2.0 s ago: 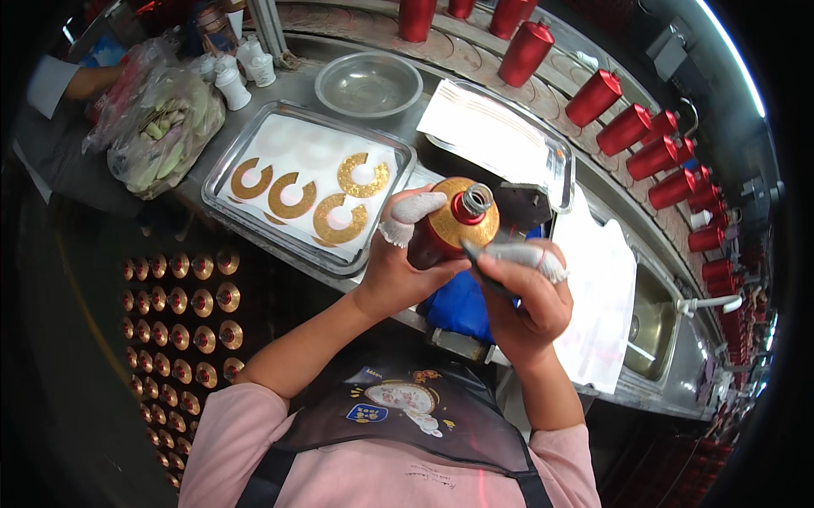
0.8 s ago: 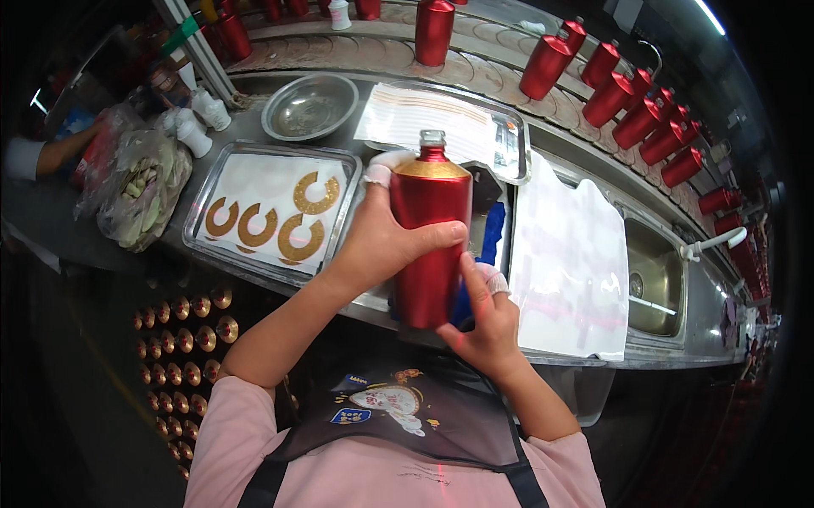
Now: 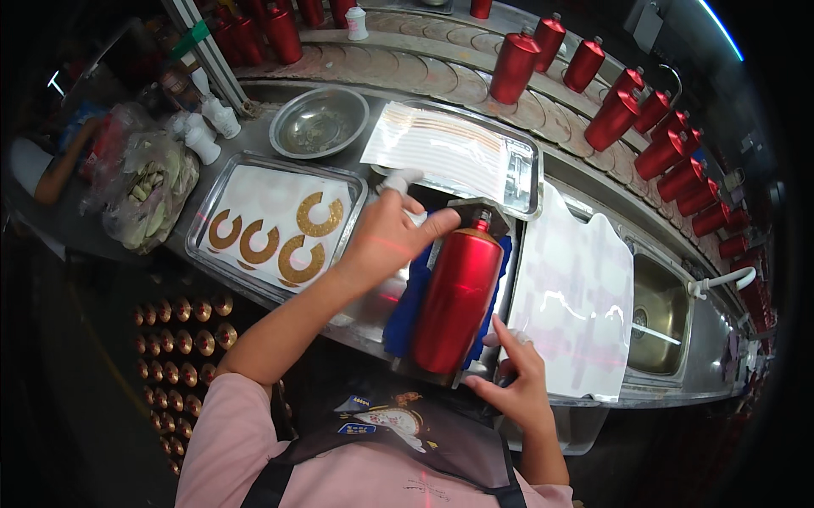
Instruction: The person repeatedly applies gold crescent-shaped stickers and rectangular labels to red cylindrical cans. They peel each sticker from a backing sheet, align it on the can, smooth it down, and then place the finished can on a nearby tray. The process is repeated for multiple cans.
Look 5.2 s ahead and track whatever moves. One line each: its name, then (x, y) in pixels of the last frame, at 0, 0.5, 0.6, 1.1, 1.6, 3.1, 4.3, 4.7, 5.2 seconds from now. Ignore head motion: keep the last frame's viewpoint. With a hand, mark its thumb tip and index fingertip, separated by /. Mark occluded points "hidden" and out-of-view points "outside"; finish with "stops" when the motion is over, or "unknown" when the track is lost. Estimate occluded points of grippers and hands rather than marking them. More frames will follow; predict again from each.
blue scraper card: hidden (523, 363) (531, 358) (532, 359) (543, 216) (479, 374) (501, 340) stops
thin gold strip decal: hidden hidden hidden hidden (497, 160) (439, 327) (447, 295) stops
left hand: (446, 219)/(410, 179) (388, 122)/(377, 112) (386, 121)/(379, 111) (384, 114)/(380, 109) (503, 139)/(516, 107) (422, 329)/(418, 265) (427, 289)/(398, 230) (424, 282)/(396, 231) (432, 287)/(399, 233)
right hand: (474, 372)/(500, 311) (522, 321)/(533, 283) (524, 314)/(533, 281) (526, 315)/(540, 281) (533, 177)/(525, 126) (469, 329)/(473, 336) (486, 296)/(490, 305) stops

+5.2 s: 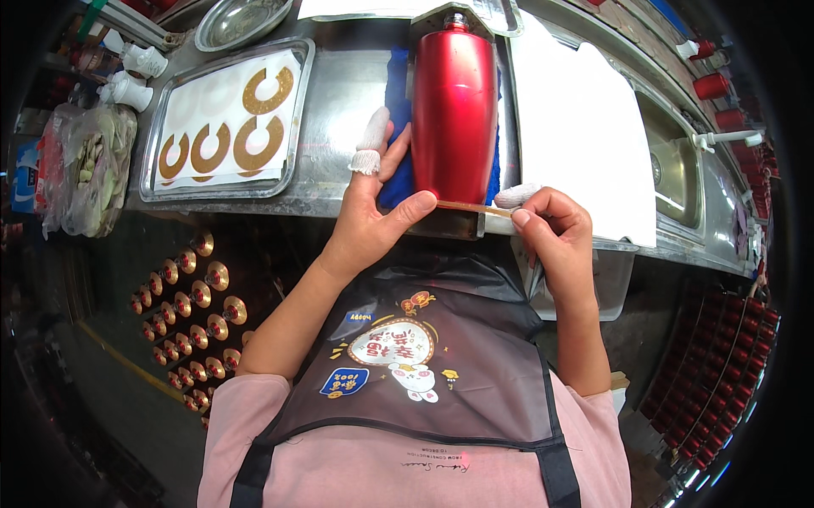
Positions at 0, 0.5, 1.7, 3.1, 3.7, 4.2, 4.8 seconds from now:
blue scraper card: (535, 277) (530, 278) (518, 277) (524, 285) (528, 284) (517, 285) (527, 284)
thin gold strip decal: (464, 207) (464, 211) (471, 213) (463, 218) (470, 220) (458, 219) (481, 221)
left hand: (434, 198)/(382, 118) (441, 236)/(420, 160) (462, 236)/(477, 215) (453, 226)/(459, 169) (433, 240)/(450, 212) (443, 225)/(445, 173) (443, 239)/(469, 221)
right hand: (515, 214)/(522, 225) (510, 214)/(517, 224) (495, 217)/(501, 220) (496, 224)/(500, 225) (507, 223)/(508, 227) (496, 226)/(497, 228) (508, 222)/(507, 227)

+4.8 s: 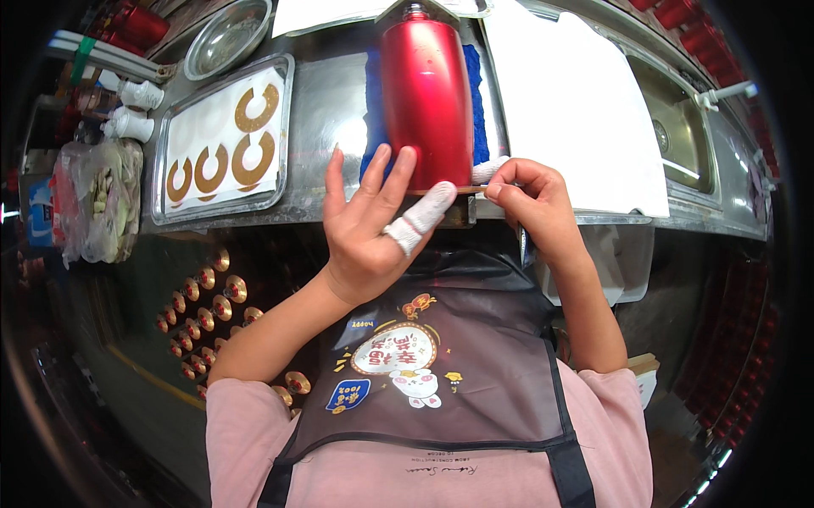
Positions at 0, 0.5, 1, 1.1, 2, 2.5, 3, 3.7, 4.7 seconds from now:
red bottle: (425, 102) (421, 104) (426, 104) (427, 103) (425, 105) (424, 105) (421, 107) (421, 106) (409, 110)
blue scraper card: (524, 246) (517, 252) (524, 248) (524, 246) (517, 247) (506, 251) (442, 262) (445, 268) hidden
thin gold strip decal: (460, 189) (438, 193) (453, 192) (429, 192) (449, 193) (439, 193) (437, 195) (441, 196) (436, 201)
left hand: (427, 216)/(445, 188) (416, 219)/(394, 166) (423, 217)/(432, 187) (433, 212)/(451, 184) (414, 220)/(423, 190) (435, 199)/(429, 142) (399, 204)/(370, 151) (408, 190)/(378, 136) (399, 201)/(362, 145)
right hand: (489, 186)/(489, 192) (480, 191)/(481, 195) (490, 187)/(491, 193) (488, 187)/(490, 194) (484, 188)/(485, 195) (473, 189)/(477, 195) (416, 198)/(472, 155) (425, 195)/(474, 152) (416, 200)/(457, 152)

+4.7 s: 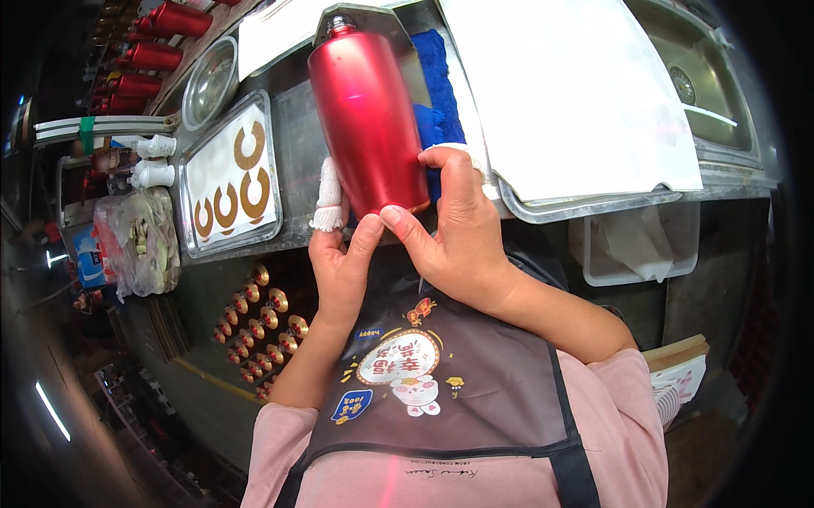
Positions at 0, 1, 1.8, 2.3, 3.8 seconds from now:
blue scraper card: hidden hidden (425, 268) (464, 263) hidden
left hand: (376, 216)/(340, 165) (390, 253)/(363, 210) (385, 239)/(385, 200) (411, 206)/(418, 171) (415, 192)/(395, 141)
right hand: (389, 214)/(425, 156) (387, 208)/(422, 153) (409, 193)/(417, 153) (458, 196)/(447, 158) (425, 243)/(393, 218)

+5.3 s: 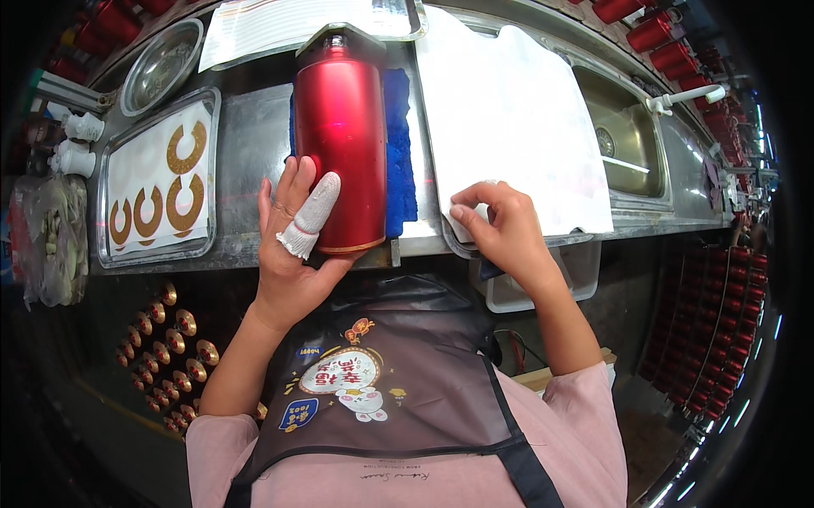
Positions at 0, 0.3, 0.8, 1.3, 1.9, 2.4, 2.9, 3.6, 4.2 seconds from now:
blue scraper card: (490, 268) (476, 261) (462, 259) (522, 217) (557, 199) (640, 226) (587, 318) (611, 156) (610, 146)
white cover sheet: (515, 127) (515, 130) (515, 125) (519, 117) (551, 104) (633, 146) (602, 276) hidden hidden
right hand: (455, 214)/(459, 200) (450, 204)/(464, 200) (452, 204)/(465, 204) (516, 160)/(516, 164) (553, 150)/(574, 138) (656, 175)/(657, 164) (602, 298)/(601, 302) (600, 127)/(593, 135) (587, 119)/(589, 122)

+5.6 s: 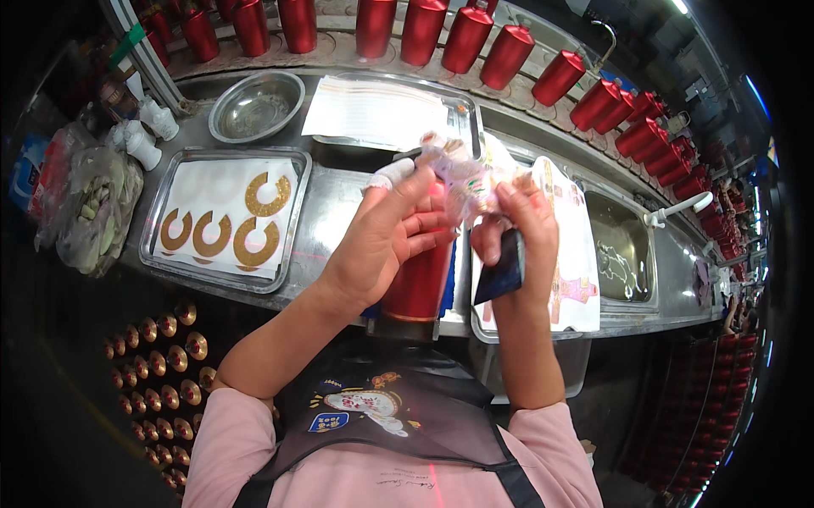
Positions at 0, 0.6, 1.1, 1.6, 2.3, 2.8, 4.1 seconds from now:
blue scraper card: (501, 268) (455, 352) (468, 349) hidden hidden hidden hidden
pink and gold label decal: (460, 175) (423, 246) (423, 244) (425, 243) (426, 248) (424, 248) (420, 244)
left hand: (415, 168)/(420, 170) (379, 278)/(362, 233) (374, 276)/(362, 231) (410, 304)/(411, 234) (410, 305)/(415, 235) (417, 301)/(423, 229) (403, 303)/(400, 222)
right hand: (506, 182)/(504, 183) (457, 287)/(457, 293) (459, 291)/(460, 287) (417, 298)/(428, 236) (417, 290)/(430, 226) (419, 290)/(431, 225) (430, 309)/(436, 236)

